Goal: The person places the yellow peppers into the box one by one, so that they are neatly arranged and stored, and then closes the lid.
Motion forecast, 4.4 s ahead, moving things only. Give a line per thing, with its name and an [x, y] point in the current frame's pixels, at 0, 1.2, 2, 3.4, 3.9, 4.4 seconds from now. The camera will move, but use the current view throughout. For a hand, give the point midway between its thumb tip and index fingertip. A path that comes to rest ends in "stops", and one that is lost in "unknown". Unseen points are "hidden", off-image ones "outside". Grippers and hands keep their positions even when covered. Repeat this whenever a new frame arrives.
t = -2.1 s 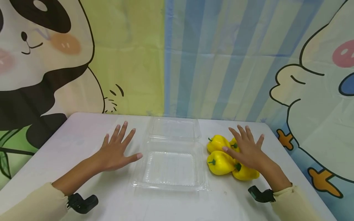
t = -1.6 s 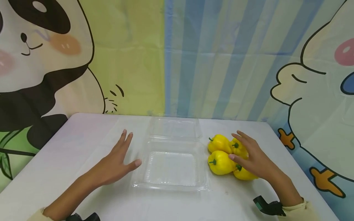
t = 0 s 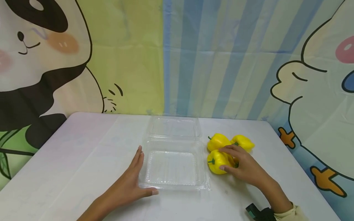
yellow bell pepper: [220, 163] [219, 161] [221, 159] [208, 158] [198, 167] [195, 170]
right hand: [218, 160] [216, 161] [220, 158] [210, 159] [201, 167] [197, 170]

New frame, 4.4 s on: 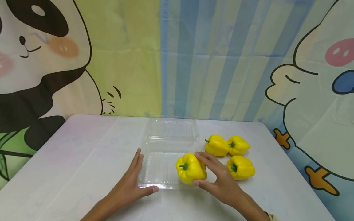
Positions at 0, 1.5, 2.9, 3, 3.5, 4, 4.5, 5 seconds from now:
right hand: [193, 169] [184, 173] [185, 172] [185, 172] [185, 173] [186, 172] [188, 171] [192, 168]

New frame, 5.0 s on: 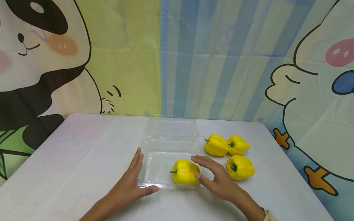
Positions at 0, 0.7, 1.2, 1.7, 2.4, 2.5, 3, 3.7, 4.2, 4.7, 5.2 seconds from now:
right hand: [192, 167] [211, 161] [221, 158] [234, 156] [241, 153] [242, 153] [243, 154] [238, 161] [238, 163] [237, 163] [234, 163]

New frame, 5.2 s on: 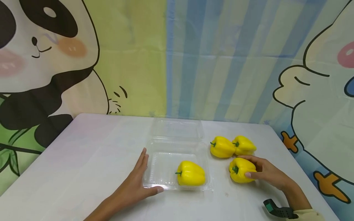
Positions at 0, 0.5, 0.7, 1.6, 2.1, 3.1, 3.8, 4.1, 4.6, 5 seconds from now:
yellow bell pepper: [243, 170] [236, 160] [235, 157] [218, 151] [214, 147] [200, 145] [195, 147] [194, 150] stops
right hand: [240, 165] [234, 156] [233, 152] [216, 148] [213, 144] [200, 142] [193, 145] [191, 147] stops

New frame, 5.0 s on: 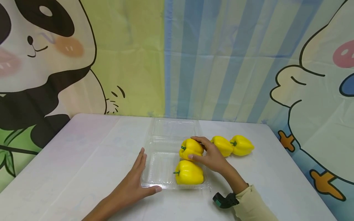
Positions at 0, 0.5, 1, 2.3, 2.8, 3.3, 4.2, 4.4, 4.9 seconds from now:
right hand: [189, 147] [188, 147] [188, 148] [188, 150] [188, 150] [188, 150] [189, 149] [192, 147] [197, 146]

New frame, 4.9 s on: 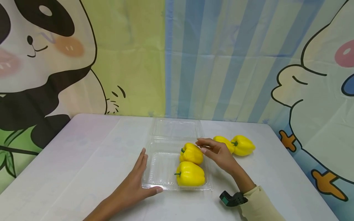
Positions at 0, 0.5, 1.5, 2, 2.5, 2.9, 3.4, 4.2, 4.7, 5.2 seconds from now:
yellow bell pepper: [223, 144] [223, 144] [223, 144] [223, 144] [223, 144] [220, 148] [219, 150] stops
right hand: [198, 146] [202, 146] [222, 137] [219, 139] [217, 140] [215, 142] [214, 144] [214, 145] stops

